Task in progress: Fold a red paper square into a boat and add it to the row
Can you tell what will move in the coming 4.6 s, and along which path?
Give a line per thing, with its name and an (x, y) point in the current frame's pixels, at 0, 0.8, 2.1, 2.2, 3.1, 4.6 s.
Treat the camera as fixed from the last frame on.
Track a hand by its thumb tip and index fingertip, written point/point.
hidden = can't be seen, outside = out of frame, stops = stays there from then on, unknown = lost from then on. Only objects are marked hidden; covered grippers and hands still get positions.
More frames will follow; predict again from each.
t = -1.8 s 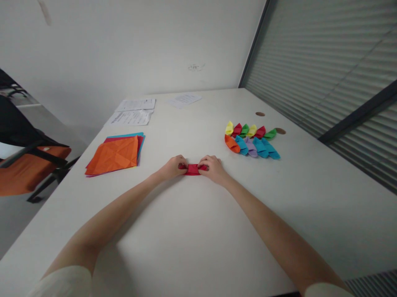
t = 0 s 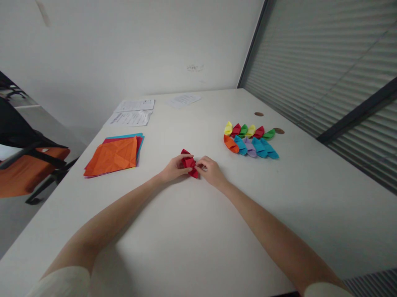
left hand: (192, 169)/(193, 157) (192, 169)/(192, 156) (190, 162)/(189, 155) (190, 162)/(187, 156) (186, 157)/(189, 160) (190, 161)/(189, 160)
right hand: (196, 167)/(195, 169) (195, 167)/(196, 167) (196, 160)/(194, 160) (196, 159)/(194, 160) (195, 164)/(194, 165) (198, 161)/(197, 162)

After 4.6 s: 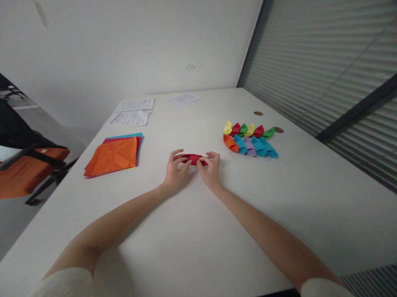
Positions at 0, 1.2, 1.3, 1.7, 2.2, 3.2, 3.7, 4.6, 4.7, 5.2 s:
folded red paper boat: (194, 159) (194, 162) (194, 162) (193, 160) (194, 162) (193, 168) stops
left hand: (190, 160)/(189, 160) (192, 159)/(191, 162) (191, 159)/(191, 162) (190, 158)/(190, 160) (191, 159)/(192, 162) (185, 169)/(187, 168) (185, 170)/(186, 168) (186, 170)/(186, 168) (186, 169)/(187, 167) (185, 172)/(186, 170)
right hand: (198, 160)/(197, 162) (200, 159)/(198, 162) (200, 159)/(198, 161) (202, 158)/(198, 160) (199, 159)/(198, 162) (198, 168)/(196, 168) stops

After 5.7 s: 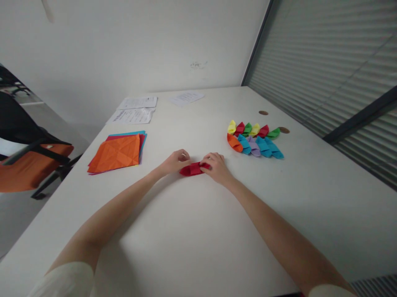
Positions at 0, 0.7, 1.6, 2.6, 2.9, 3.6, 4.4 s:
folded red paper boat: (195, 168) (195, 165) (197, 165) (199, 167) (200, 165) (198, 160) (198, 158)
left hand: (192, 164)/(191, 161) (199, 164)/(201, 163) (199, 159)/(202, 162) (202, 164)/(204, 162) (203, 168)/(205, 160) (194, 161)/(198, 161) (198, 163)/(198, 163)
right hand: (201, 167)/(200, 166) (200, 161)/(198, 163) (201, 159)/(199, 161) (203, 158)/(201, 160) (206, 157)/(204, 159) (204, 157)/(203, 157) (200, 165)/(200, 151)

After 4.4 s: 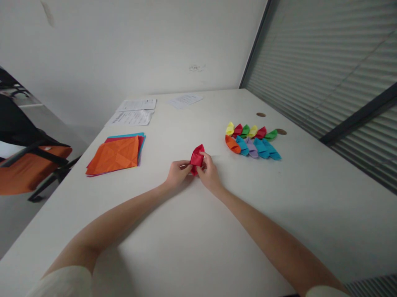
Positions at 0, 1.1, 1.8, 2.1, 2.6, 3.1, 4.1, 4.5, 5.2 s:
folded red paper boat: (197, 160) (196, 168) (196, 166) (195, 167) (196, 169) (197, 169) (199, 167) (195, 168) (194, 169)
left hand: (196, 165)/(196, 164) (196, 170)/(196, 163) (195, 169)/(196, 159) (197, 166)/(197, 160) (198, 166)/(200, 162) (198, 166)/(202, 162) (201, 172)/(204, 162) (194, 168)/(196, 164) (187, 170)/(189, 170)
right hand: (198, 166)/(199, 153) (197, 169)/(197, 164) (201, 163)/(199, 165) (200, 163)/(198, 164) (199, 163)/(198, 165) (199, 163)/(198, 165) (205, 160)/(203, 162) (200, 163)/(198, 166) (200, 170)/(198, 169)

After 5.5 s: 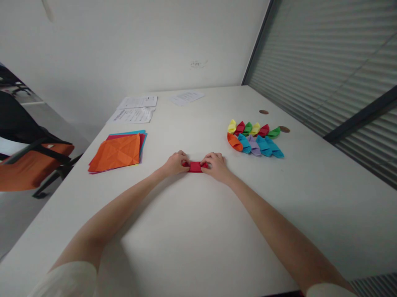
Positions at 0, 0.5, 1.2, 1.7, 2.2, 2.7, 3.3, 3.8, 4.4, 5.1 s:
left hand: (189, 168)/(189, 167) (195, 163)/(193, 159) (198, 160)/(201, 160) (196, 159)/(198, 164) (195, 156)/(197, 157) (198, 158)/(198, 159) (199, 160)/(200, 165) (202, 168)/(201, 159) (188, 160)/(190, 156) (190, 165)/(190, 166)
right hand: (201, 169)/(200, 166) (203, 162)/(201, 163) (202, 159)/(200, 160) (202, 160)/(201, 162) (200, 160)/(199, 160) (201, 158)/(200, 160) (201, 159)/(199, 161) (201, 158)/(200, 160) (204, 159)/(202, 161) (201, 167)/(199, 166)

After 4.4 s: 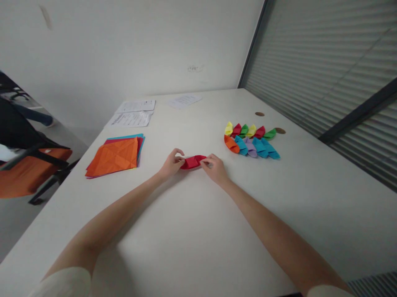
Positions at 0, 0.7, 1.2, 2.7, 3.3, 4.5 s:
left hand: (185, 162)/(187, 158) (187, 168)/(188, 169) (186, 165)/(189, 165) (194, 165)/(188, 158) (185, 162)/(188, 161) (188, 160)/(188, 161)
right hand: (201, 162)/(199, 163) (198, 170)/(196, 169) (200, 165)/(197, 165) (200, 161)/(198, 161) stops

